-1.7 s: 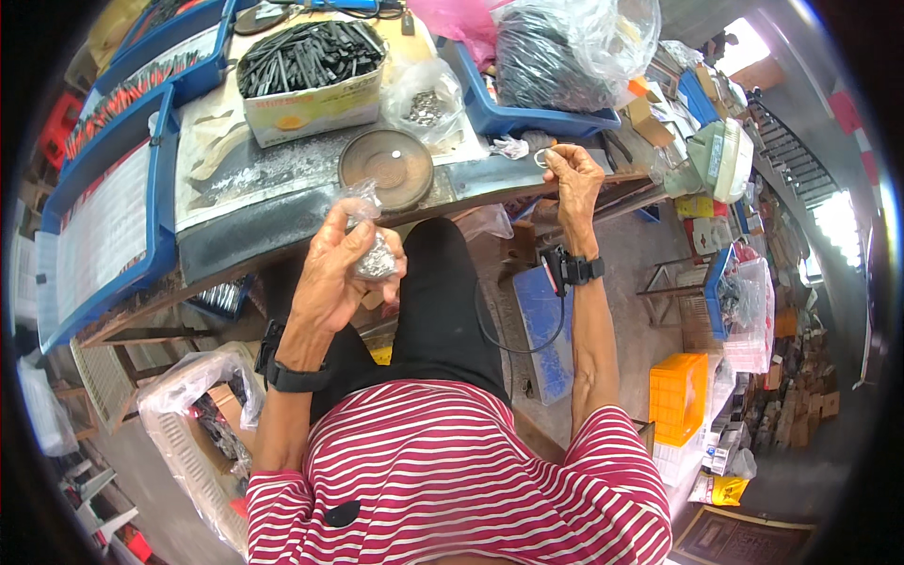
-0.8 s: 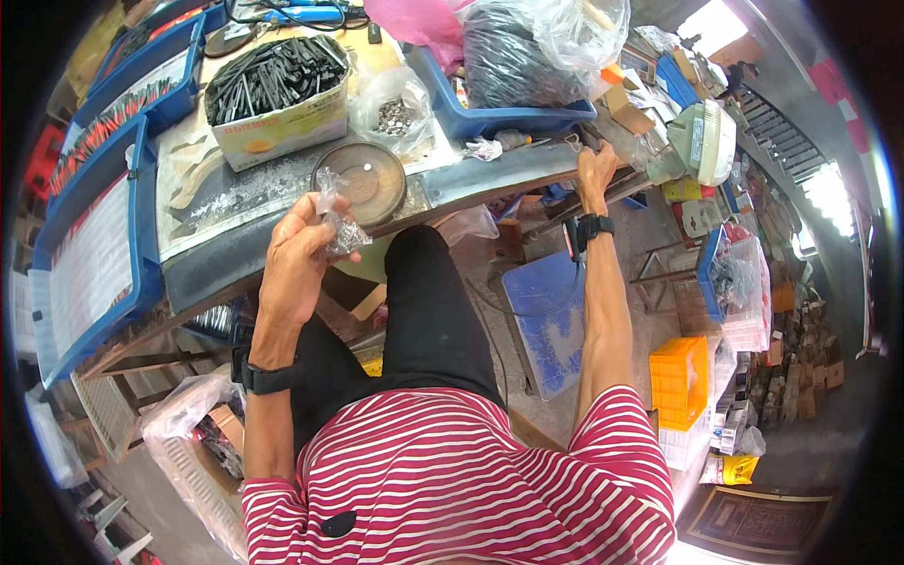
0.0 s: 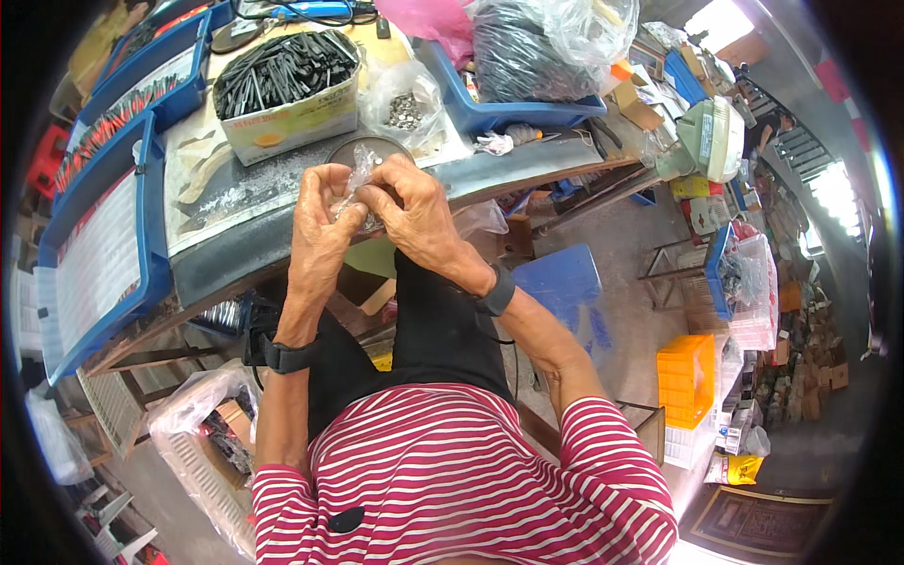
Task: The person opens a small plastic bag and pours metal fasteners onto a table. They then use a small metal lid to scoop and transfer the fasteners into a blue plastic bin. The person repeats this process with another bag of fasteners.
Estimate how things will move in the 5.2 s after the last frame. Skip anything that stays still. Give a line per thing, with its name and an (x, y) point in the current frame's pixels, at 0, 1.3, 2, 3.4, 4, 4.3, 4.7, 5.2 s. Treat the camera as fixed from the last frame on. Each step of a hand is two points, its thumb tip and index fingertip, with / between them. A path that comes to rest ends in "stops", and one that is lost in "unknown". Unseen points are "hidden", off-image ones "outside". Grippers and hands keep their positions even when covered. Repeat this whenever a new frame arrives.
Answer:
small clear plastic bag: (360, 184) (362, 177) (372, 173) (372, 156) (371, 146) stops
bunch of small silver fasteners: (362, 209) (363, 189) (374, 174) (371, 168) (371, 177) stops
left hand: (362, 208)/(352, 174) (342, 177)/(345, 173) (361, 170)/(372, 164) (355, 140)/(366, 139) (350, 159)/(361, 134) (357, 167)/(360, 142) (355, 168)/(354, 147) (356, 165)/(355, 153)
right hand: (365, 190)/(368, 188) (370, 206)/(371, 176) (378, 151)/(383, 167) (384, 143)/(389, 152) (389, 128)/(387, 131) (390, 126)/(388, 128) (395, 128)/(391, 129) (400, 125)/(398, 123)

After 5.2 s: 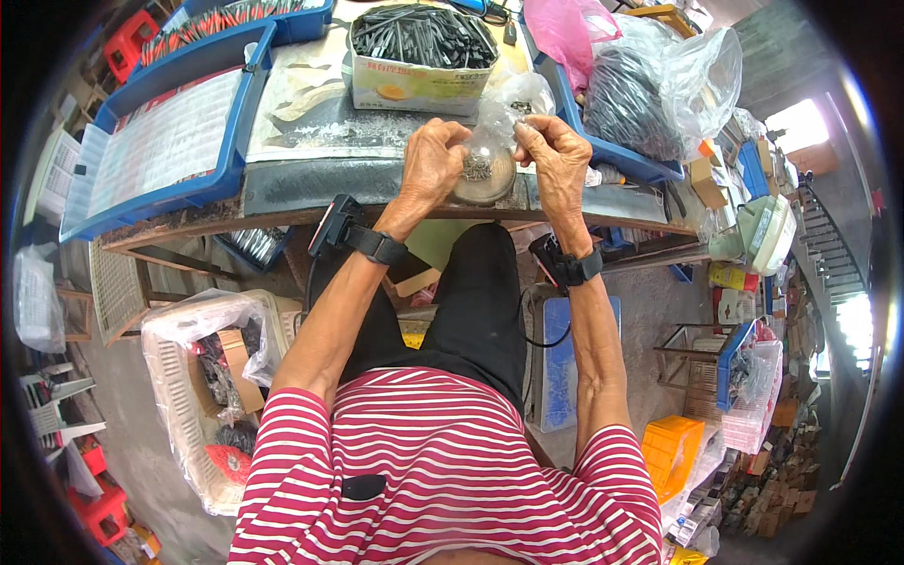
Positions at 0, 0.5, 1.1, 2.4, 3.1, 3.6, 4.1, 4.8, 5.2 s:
small clear plastic bag: (489, 136) (486, 135) (481, 134) (476, 134) (477, 136) (485, 130) (505, 131) (511, 118) (546, 97)
left hand: (461, 147)/(463, 137) (473, 150)/(474, 130) (483, 136)/(478, 134) (479, 124)/(476, 125) (477, 127)/(478, 128) (479, 115)/(481, 116) (489, 138)/(489, 144) (490, 141)/(491, 135) (476, 129)/(481, 126)
right hand: (520, 126)/(517, 124) (509, 124)/(509, 119) (497, 136)/(497, 136) (499, 151)/(500, 145) (493, 144)/(497, 127) (503, 130)/(500, 130) (527, 125)/(524, 127) (527, 119)/(525, 120) (575, 105)/(573, 103)

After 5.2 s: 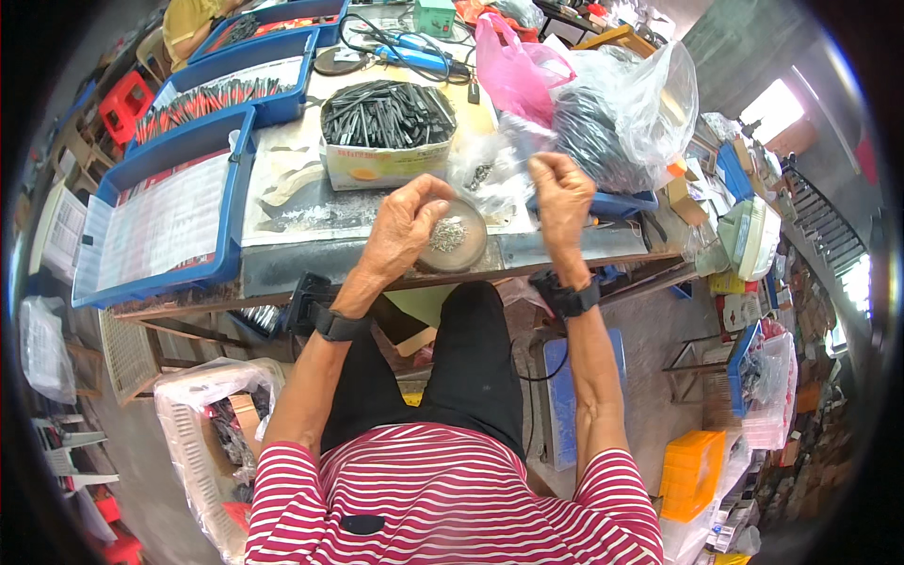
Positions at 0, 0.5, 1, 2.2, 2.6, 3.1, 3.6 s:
dark-handled screwdriver-like tool: hidden hidden hidden hidden (492, 69) (535, 147) (551, 212)
left hand: (442, 203)/(447, 199) (351, 160)/(355, 142) (361, 166)/(364, 152) (361, 164)/(366, 152) (345, 113)/(356, 103) (348, 106)/(352, 99) (354, 112)/(351, 100)
right hand: (534, 161)/(532, 160) (535, 123)/(531, 109) (489, 103)/(479, 92) (478, 79)/(478, 79) (495, 63)/(490, 63) (534, 157)/(516, 131) (534, 222)/(531, 218)

